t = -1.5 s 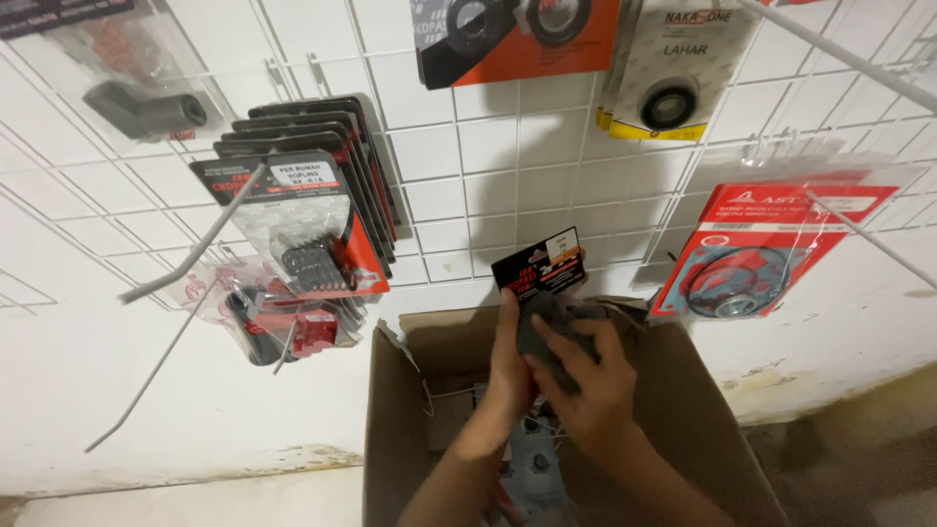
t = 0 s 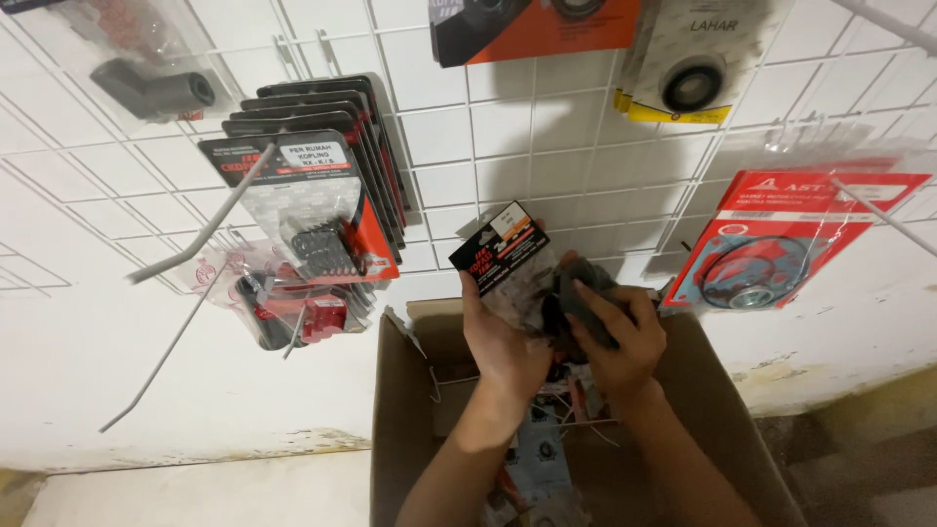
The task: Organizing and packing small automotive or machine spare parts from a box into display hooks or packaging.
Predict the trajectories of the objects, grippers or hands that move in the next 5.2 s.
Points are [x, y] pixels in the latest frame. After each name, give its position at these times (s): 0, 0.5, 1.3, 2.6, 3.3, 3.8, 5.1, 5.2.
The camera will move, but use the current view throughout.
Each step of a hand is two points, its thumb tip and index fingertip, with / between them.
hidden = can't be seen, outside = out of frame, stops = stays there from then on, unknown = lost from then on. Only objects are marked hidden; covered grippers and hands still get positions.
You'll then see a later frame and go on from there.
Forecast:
clear parts bag with black header card: [517, 278] [540, 279] [547, 275] [553, 279] [545, 281] [560, 283] [519, 276] [522, 276]
dark gray cloth with yellow patch: [581, 305] [596, 312] [599, 350] [602, 304] [595, 308] [555, 330] [572, 318] [580, 306]
left hand: [455, 264]/[515, 230] [478, 252]/[560, 246] [475, 253]/[534, 250] [519, 257]/[570, 268] [513, 245]/[561, 261] [525, 239]/[571, 260] [456, 265]/[527, 232] [460, 264]/[531, 234]
right hand: [567, 311]/[580, 290] [590, 298]/[602, 282] [567, 352]/[583, 284] [585, 316]/[608, 263] [581, 303]/[593, 282] [541, 356]/[543, 315] [557, 333]/[568, 308] [570, 315]/[582, 292]

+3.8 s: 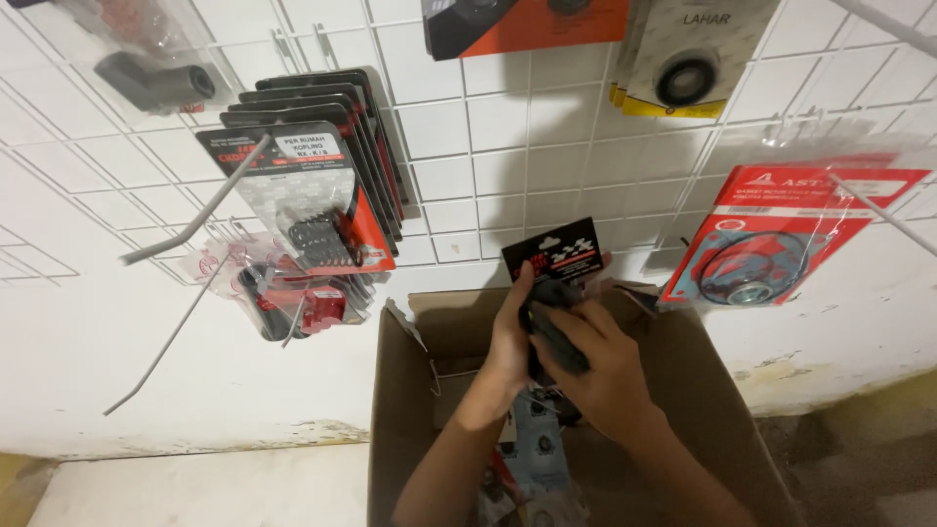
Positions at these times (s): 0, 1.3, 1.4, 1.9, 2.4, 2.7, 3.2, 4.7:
clear parts bag with black header card: [559, 278] [519, 271] [522, 271] [543, 275] [545, 275] [550, 278] [543, 283] [525, 282]
dark gray cloth with yellow patch: [553, 325] [571, 314] [580, 302] [560, 325] [570, 313] [566, 321] [589, 309] [587, 309]
left hand: [524, 234]/[571, 256] [456, 259]/[527, 227] [460, 259]/[531, 229] [519, 249]/[569, 251] [518, 243]/[562, 257] [522, 235]/[575, 249] [507, 242]/[564, 260] [480, 251]/[546, 241]
right hand: [539, 351]/[542, 311] [556, 329]/[567, 304] [569, 311]/[581, 288] [538, 339]/[549, 313] [551, 314]/[563, 292] [547, 325]/[556, 303] [571, 310]/[586, 291] [569, 323]/[585, 296]

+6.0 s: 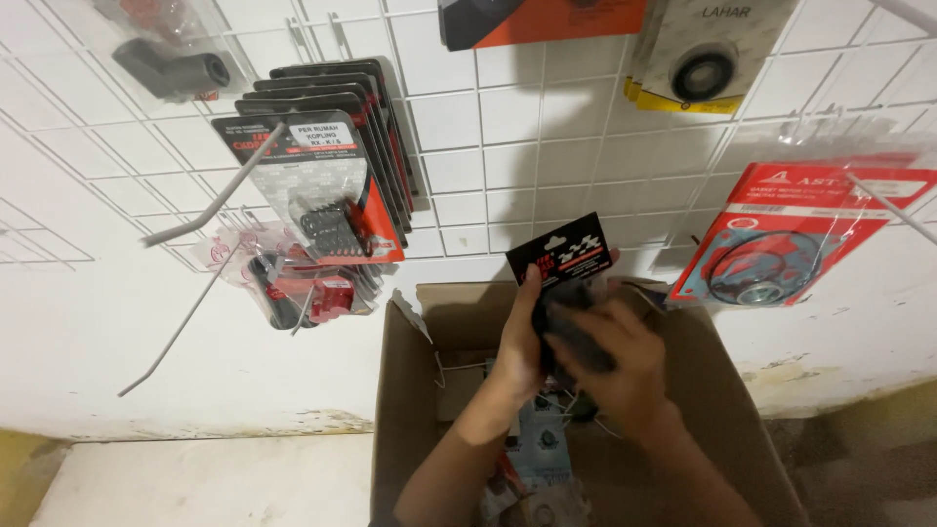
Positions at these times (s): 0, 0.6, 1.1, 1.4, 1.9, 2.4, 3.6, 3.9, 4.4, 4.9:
clear parts bag with black header card: [565, 278] [574, 277] [584, 289] [586, 318] [554, 275] [554, 282] [526, 279] [515, 271] [570, 278] [548, 288]
dark gray cloth with yellow patch: [571, 328] [578, 325] [615, 343] [640, 381] [554, 341] [593, 311] [573, 320] [582, 307] [566, 332] [609, 359]
left hand: [537, 271]/[596, 268] [537, 260]/[586, 273] [557, 299]/[596, 258] [575, 286]/[573, 272] [516, 278]/[548, 301] [522, 238]/[569, 252] [470, 250]/[536, 237] [455, 245]/[528, 234] [537, 261]/[562, 261] [482, 258]/[528, 246]
right hand: [550, 343]/[565, 317] [556, 335]/[576, 317] [591, 334]/[606, 292] [606, 328]/[618, 307] [552, 365]/[548, 312] [593, 325]/[590, 284] [564, 350]/[556, 320] [584, 332]/[572, 302] [560, 350]/[554, 323] [567, 363]/[587, 292]

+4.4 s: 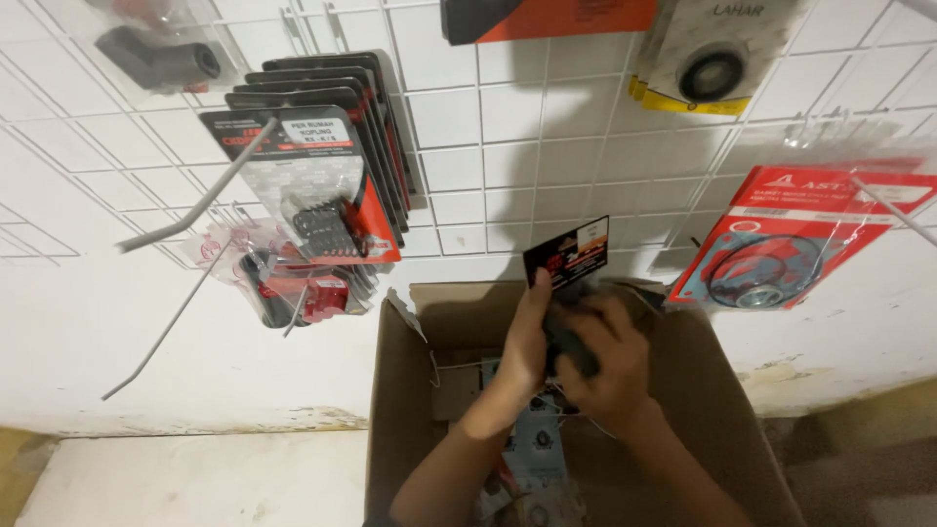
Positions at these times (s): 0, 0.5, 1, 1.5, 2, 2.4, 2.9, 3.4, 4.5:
clear parts bag with black header card: [572, 277] [550, 287] [522, 285] [556, 286] [552, 288] [557, 287] [560, 291] [529, 278] [555, 286]
dark gray cloth with yellow patch: [568, 331] [610, 359] [573, 331] [557, 350] [598, 314] [599, 310] [563, 355] [591, 318] [566, 341]
left hand: [540, 259]/[563, 259] [484, 256]/[530, 244] [522, 278]/[561, 246] [505, 267]/[590, 247] [505, 267]/[590, 246] [503, 243]/[584, 252] [505, 262]/[597, 247] [462, 249]/[547, 221] [502, 273]/[576, 255]
right hand: [561, 350]/[556, 322] [568, 362]/[589, 291] [558, 365]/[557, 300] [546, 360]/[543, 318] [604, 334]/[586, 274] [591, 322]/[596, 281] [542, 373]/[534, 332] [573, 366]/[568, 323] [549, 369]/[546, 324]

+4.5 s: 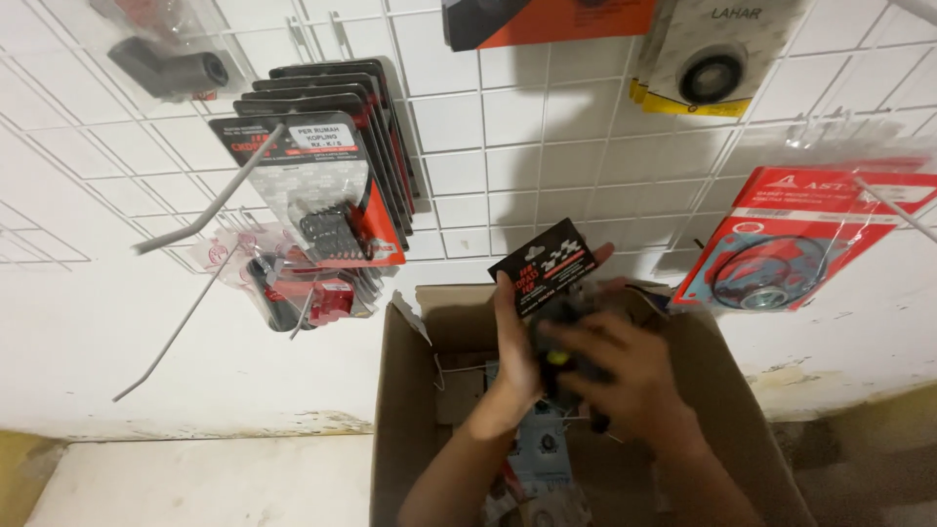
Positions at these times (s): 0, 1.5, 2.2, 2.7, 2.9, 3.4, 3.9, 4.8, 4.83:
dark gray cloth with yellow patch: [565, 346] [560, 349] [573, 349] [582, 347] [592, 328] [574, 355] [596, 318] [567, 349] [567, 350]
left hand: [500, 279]/[574, 260] [475, 271]/[546, 245] [491, 261]/[546, 257] [509, 246]/[585, 254] [498, 268]/[552, 271] [510, 257]/[609, 256] [476, 254]/[560, 254] [488, 276]/[551, 237] [482, 275]/[544, 236]
right hand: [549, 374]/[545, 329] [524, 394]/[524, 365] [551, 388]/[559, 367] [559, 359]/[569, 333] [564, 336]/[581, 322] [542, 367]/[550, 339] [575, 310]/[587, 296] [551, 403]/[534, 363] [553, 394]/[539, 359]

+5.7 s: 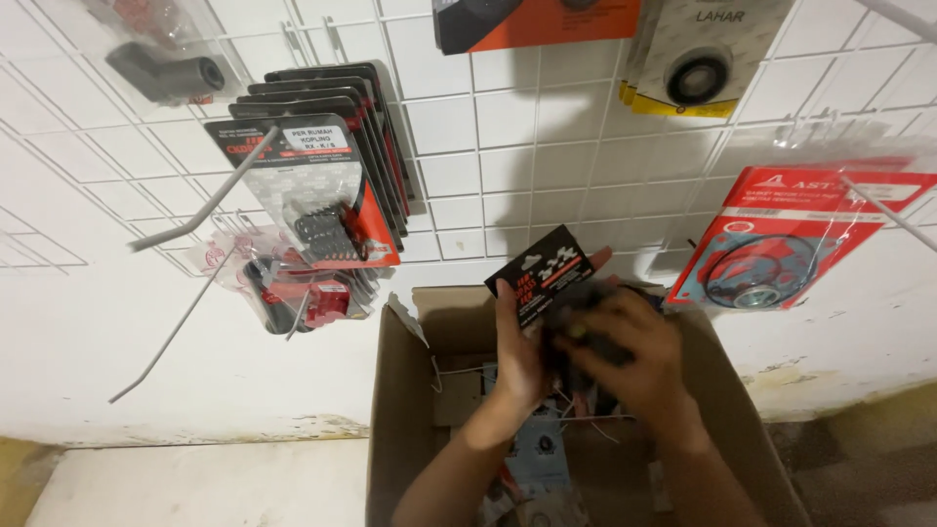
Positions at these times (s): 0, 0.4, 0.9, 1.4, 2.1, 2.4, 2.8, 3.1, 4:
clear parts bag with black header card: [552, 299] [534, 297] [569, 289] [535, 272] [555, 280] [541, 276] [538, 280] [541, 275] [556, 275]
dark gray cloth with yellow patch: [586, 331] [581, 318] [596, 344] [633, 304] [604, 307] [595, 294] [607, 288] [603, 285] [609, 327]
left hand: [501, 269]/[568, 268] [473, 269]/[536, 247] [565, 314]/[535, 231] [502, 255]/[484, 234] [527, 246]/[514, 244] [504, 242]/[499, 243] [486, 250]/[547, 256] [484, 242]/[543, 247] [522, 262]/[517, 253]
right hand: [566, 343]/[572, 324] [562, 332]/[566, 307] [564, 351]/[579, 293] [637, 298]/[661, 260] [606, 319]/[593, 278] [593, 333]/[569, 295] [604, 327]/[588, 287] [607, 328]/[586, 289] [633, 313]/[663, 279]

